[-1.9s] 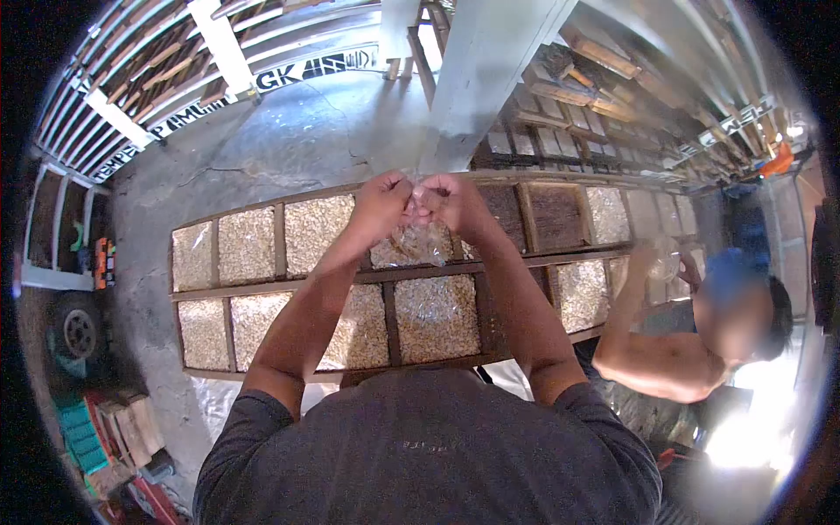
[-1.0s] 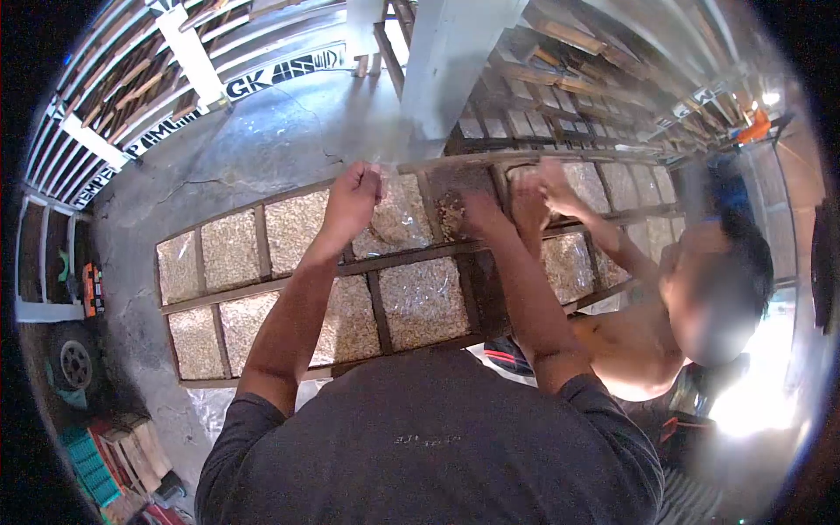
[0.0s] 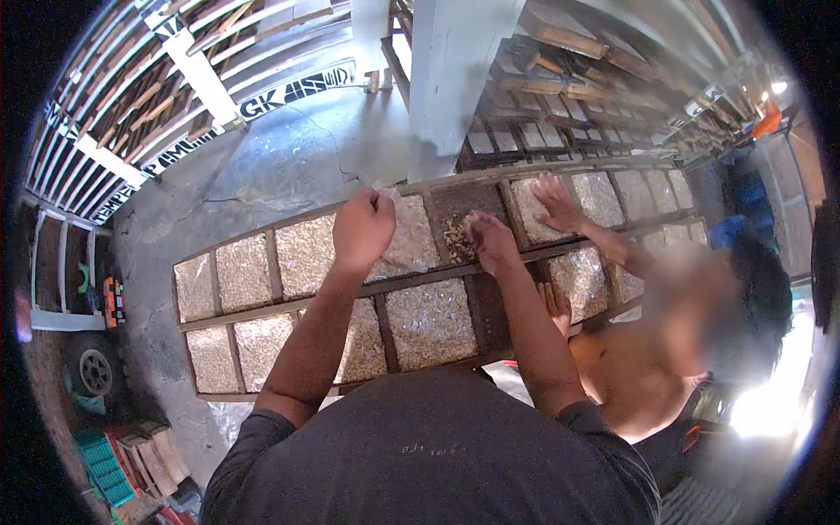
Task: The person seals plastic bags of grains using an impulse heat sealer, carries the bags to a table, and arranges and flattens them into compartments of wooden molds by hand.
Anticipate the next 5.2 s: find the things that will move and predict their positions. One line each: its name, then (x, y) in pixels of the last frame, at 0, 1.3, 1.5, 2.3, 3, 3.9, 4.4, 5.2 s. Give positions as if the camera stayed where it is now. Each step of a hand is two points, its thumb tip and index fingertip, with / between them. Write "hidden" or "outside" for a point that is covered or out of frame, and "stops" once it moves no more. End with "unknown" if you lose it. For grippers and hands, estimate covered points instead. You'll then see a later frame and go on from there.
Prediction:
handful of loose grains: (458, 236) (388, 192) (395, 194) hidden hidden hidden hidden hidden
left hand: (383, 196)/(378, 205) (378, 196)/(376, 204) (375, 197)/(375, 208) (372, 206)/(373, 213) (375, 211)/(379, 221) (375, 211)/(377, 219) (374, 208)/(377, 216) (372, 204)/(373, 209)
right hand: (473, 216)/(467, 215) (392, 206)/(391, 185) (387, 196)/(389, 186) (418, 167)/(409, 170) (480, 255)/(481, 250) (464, 243)/(457, 232) (444, 210)/(443, 210) (379, 186)/(383, 186)

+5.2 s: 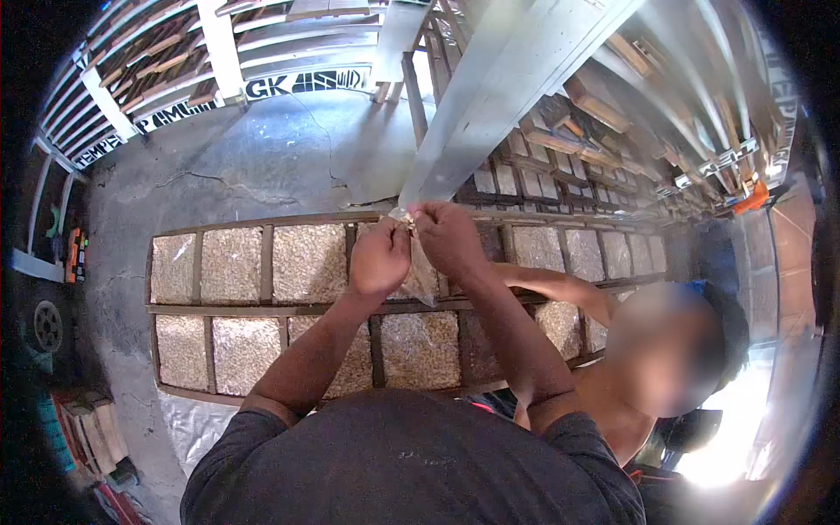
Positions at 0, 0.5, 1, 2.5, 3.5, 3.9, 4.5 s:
left hand: (400, 229)/(398, 233) (403, 231)/(399, 234) (349, 228)/(347, 217) (413, 232)/(401, 237) (416, 230)/(406, 235) (407, 235)/(401, 241) (403, 246)/(397, 257)
right hand: (414, 213)/(414, 213) (422, 214)/(420, 208) (473, 271)/(465, 270) (446, 203)/(434, 202) (413, 229)/(418, 211) (465, 292)/(466, 286) (481, 287)/(485, 285)

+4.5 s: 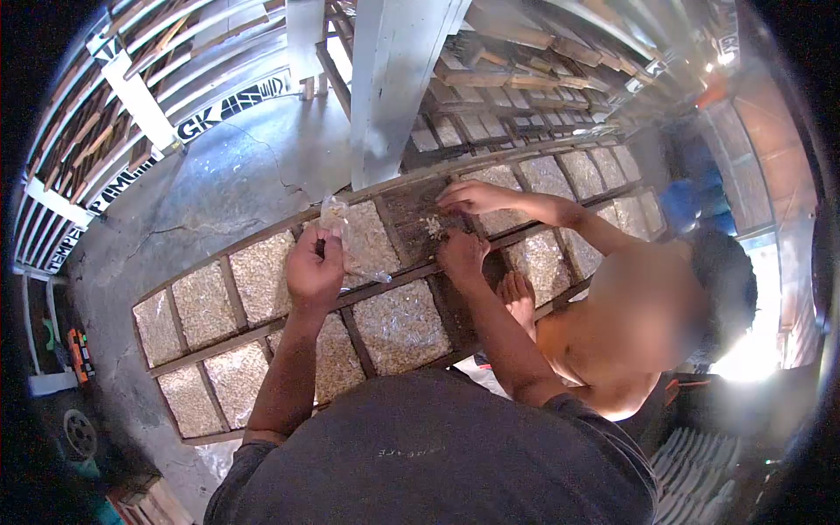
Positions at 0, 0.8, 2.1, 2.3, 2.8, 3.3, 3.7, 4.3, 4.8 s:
left hand: (336, 233)/(334, 246) (329, 225)/(327, 237) (331, 218)/(329, 226) (331, 220)/(327, 229) (329, 220)/(328, 226) (334, 215)/(308, 200) (346, 214)/(313, 192) (332, 231)/(311, 219) (342, 220)/(333, 232)
right hand: (441, 246)/(447, 243) (441, 236)/(431, 224) (337, 199)/(337, 198) (336, 201)/(336, 194) (334, 203)/(333, 195) (434, 234)/(423, 219) (445, 234)/(434, 217) (437, 235)/(426, 223) (380, 201)/(379, 196)

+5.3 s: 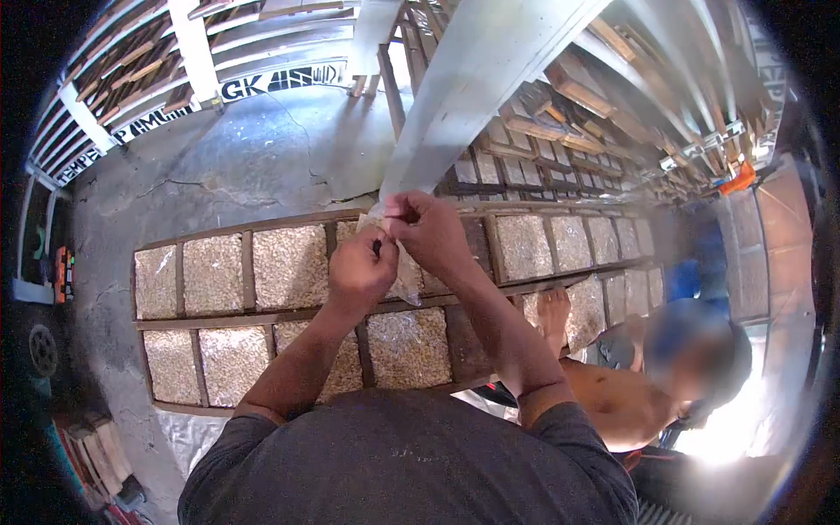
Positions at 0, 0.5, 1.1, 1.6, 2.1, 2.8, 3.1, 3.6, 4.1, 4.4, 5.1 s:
left hand: (389, 241)/(383, 245) (380, 252)/(373, 261) (406, 268)/(392, 270) (388, 270)/(377, 272) (378, 255)/(367, 265) (357, 268)/(349, 270) (354, 267)/(347, 271) (366, 269)/(357, 273) (351, 270)/(345, 272) (348, 271)/(340, 275) (362, 270)/(353, 272)
right hand: (393, 218)/(397, 204) (451, 263)/(446, 253) (465, 272)/(456, 255) (470, 261)/(471, 253) (397, 219)/(401, 213) (461, 268)/(451, 254) (464, 267)/(459, 258) (403, 224)/(406, 218) (385, 214)/(393, 205) (450, 249)/(443, 238) (459, 258)/(460, 252)

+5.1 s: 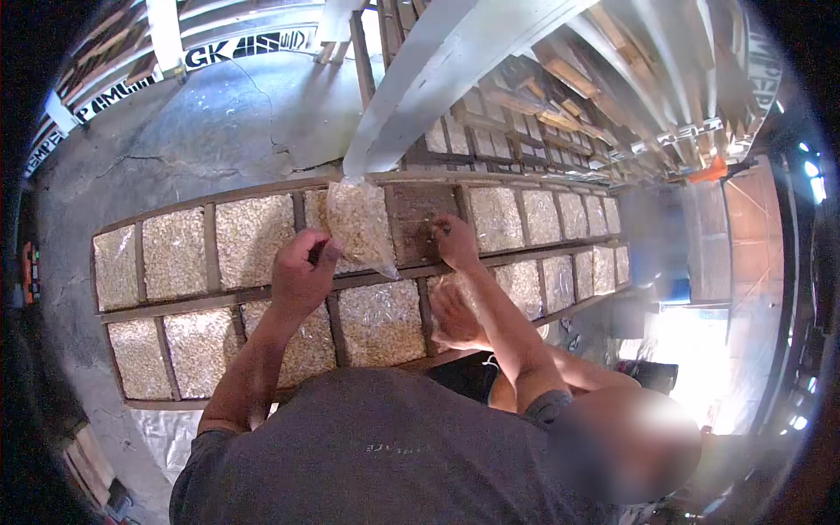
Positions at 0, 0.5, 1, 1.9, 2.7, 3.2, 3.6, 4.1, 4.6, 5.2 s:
clear plastic bag of grains: (361, 224) (361, 224) (361, 224) (361, 224) (361, 224) (361, 224) (361, 218) (196, 405) outside hidden
left hand: (338, 243)/(327, 245) (329, 248)/(318, 250) (314, 247)/(307, 254) (329, 245)/(321, 249) (319, 251)/(312, 255) (318, 274)/(308, 275) (278, 341)/(272, 348) (268, 501)/(262, 497) outside unknown
right hand: (431, 229)/(432, 222) (374, 185)/(377, 170) (435, 248)/(421, 223) (377, 192)/(381, 183) (434, 238)/(433, 229) (372, 209)/(396, 185) (406, 196)/(396, 190) (173, 468)/(166, 464) unknown

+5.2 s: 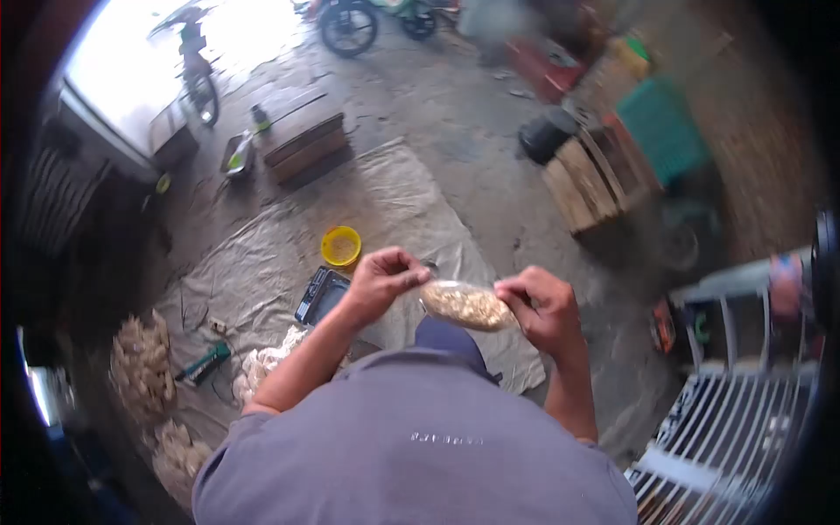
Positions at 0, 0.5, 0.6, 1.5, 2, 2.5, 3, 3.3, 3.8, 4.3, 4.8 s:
clear plastic bag of grains: (465, 304) (332, 60) (317, 62) (247, 98) (157, 175) (101, 242) (90, 298) (103, 308) (172, 335) (188, 353) (189, 352)
left hand: (425, 274)/(419, 273) (283, 70)/(284, 70) (270, 68)/(271, 66) (235, 105)/(234, 111) (135, 199)/(142, 201) (97, 265)/(97, 269) (86, 297)/(88, 300) (104, 311)/(105, 312) (173, 334)/(174, 333) (189, 354)/(191, 352) (189, 351)/(190, 352)
right hand: (502, 293)/(503, 287) (340, 14)/(343, 14) (319, 19)/(319, 18) (238, 77)/(236, 77) (133, 164)/(131, 166) (89, 247)/(90, 249) (69, 295)/(72, 299) (86, 311)/(87, 313) (159, 342)/(160, 343) (178, 361)/(178, 364) (178, 363)/(181, 363)

